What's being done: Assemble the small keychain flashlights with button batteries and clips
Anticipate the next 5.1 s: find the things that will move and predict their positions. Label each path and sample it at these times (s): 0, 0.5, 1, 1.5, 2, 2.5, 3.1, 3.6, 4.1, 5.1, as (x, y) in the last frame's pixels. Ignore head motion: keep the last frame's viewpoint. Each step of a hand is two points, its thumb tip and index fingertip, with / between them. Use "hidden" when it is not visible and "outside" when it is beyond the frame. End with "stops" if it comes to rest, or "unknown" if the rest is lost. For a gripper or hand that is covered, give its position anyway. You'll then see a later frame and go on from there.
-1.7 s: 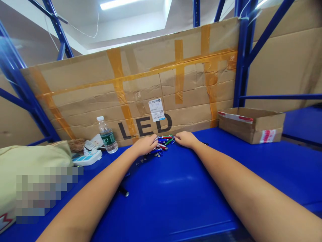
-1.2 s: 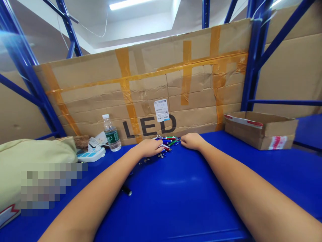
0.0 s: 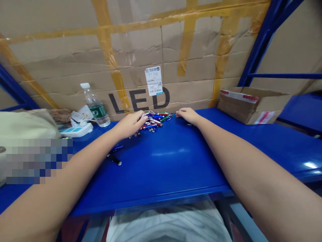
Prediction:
silver mini flashlight: (144, 117) (141, 125) (145, 127) (147, 125) (149, 124) (150, 125) (148, 126) (146, 128) (135, 124) (143, 132)
left hand: (148, 117)/(142, 124) (144, 126)/(140, 129) (149, 129)/(147, 132) (151, 126)/(149, 129) (153, 125)/(153, 127) (154, 125)/(155, 127) (151, 127)/(151, 132) (150, 127)/(149, 134) (137, 128)/(133, 131) (147, 138)/(144, 138)
right hand: (177, 112)/(176, 116) (154, 127)/(155, 129) (160, 124)/(159, 128) (158, 128)/(159, 128) (157, 120)/(158, 122) (156, 121)/(157, 123) (153, 127)/(153, 128) (154, 130)/(149, 129) (163, 136)/(160, 139) (150, 132)/(144, 125)

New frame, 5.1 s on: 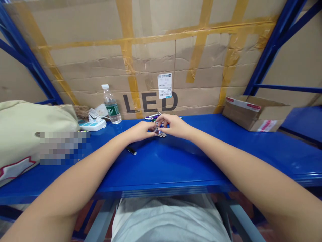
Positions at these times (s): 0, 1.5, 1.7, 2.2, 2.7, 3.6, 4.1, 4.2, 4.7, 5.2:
right hand: (160, 129)/(156, 123) (162, 126)/(161, 128) (159, 127)/(158, 128) (159, 125)/(158, 125) (159, 130)/(157, 129) (160, 126)/(158, 125) (159, 126)/(158, 127) (160, 125)/(158, 126) (163, 125)/(161, 125) (164, 132)/(162, 134)

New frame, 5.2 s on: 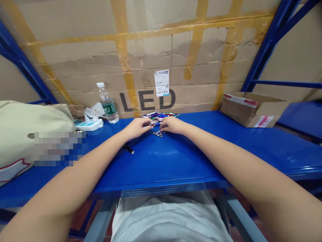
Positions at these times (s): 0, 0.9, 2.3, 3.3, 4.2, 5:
left hand: (153, 127)/(154, 126) (154, 129)/(155, 129) (154, 130)/(155, 129) stops
right hand: (162, 130)/(160, 132) (161, 130)/(158, 132) (169, 127)/(172, 130) (156, 124)/(156, 126) (167, 133)/(166, 133) (157, 127)/(155, 126)

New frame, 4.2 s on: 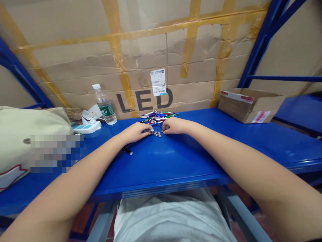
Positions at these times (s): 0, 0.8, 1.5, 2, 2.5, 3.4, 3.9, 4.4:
silver mini flashlight: (150, 130) (150, 128) (137, 115) (144, 120) (149, 127) (150, 127) (150, 125) (150, 123)
left hand: (151, 133)/(153, 134) (153, 131)/(154, 132) (141, 116)/(141, 115) (146, 123)/(146, 122) (151, 129)/(154, 127) (152, 127)/(156, 126) (152, 127)/(156, 125) (152, 124)/(155, 125)
right hand: (165, 132)/(164, 133) (155, 127)/(152, 126) (141, 137)/(136, 135) (155, 130)/(150, 131) (157, 127)/(153, 125) (156, 124)/(154, 121) (153, 123)/(158, 128) (153, 119)/(157, 126)

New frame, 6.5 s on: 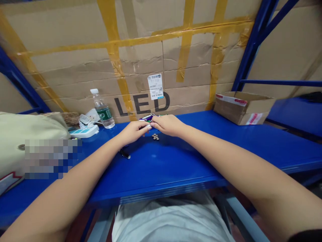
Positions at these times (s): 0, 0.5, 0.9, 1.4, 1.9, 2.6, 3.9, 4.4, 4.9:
small metal keychain clip: hidden hidden (173, 123) (171, 124) (173, 125) (155, 122) (152, 124) (156, 123) (153, 124)
right hand: (151, 124)/(155, 126) (159, 115)/(162, 118) (173, 125)/(177, 125) (172, 125)/(173, 125) (175, 127)/(177, 128) (154, 118)/(151, 120) (155, 130)/(155, 127) (157, 125)/(158, 126) (155, 128)/(155, 129)

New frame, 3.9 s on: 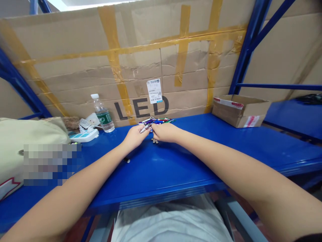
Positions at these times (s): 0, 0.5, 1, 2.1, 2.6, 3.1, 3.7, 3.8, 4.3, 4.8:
silver mini flashlight: (146, 128) (147, 132) (147, 130) (146, 128) (148, 129) (150, 130) (154, 132) (157, 130) (159, 131) hidden
small metal keychain clip: (151, 128) (155, 126) (152, 128) (151, 127) (152, 128) (154, 129) (160, 126) (163, 125) (165, 128) hidden
left hand: (150, 129)/(148, 134) (150, 132)/(148, 134) (150, 130)/(148, 133) (148, 129)/(150, 128) (150, 130)/(151, 129) (150, 131)/(152, 131) (146, 133)/(149, 126) (141, 132)/(144, 129) (137, 136)/(133, 138) (137, 139)/(137, 141)
right hand: (154, 133)/(154, 131) (156, 129)/(157, 130) (154, 131)/(154, 132) (152, 130)/(153, 130) (152, 131)/(154, 132) (151, 133)/(154, 135) (161, 127)/(163, 128) (164, 125)/(166, 126) (166, 126)/(167, 125) (155, 139)/(155, 140)

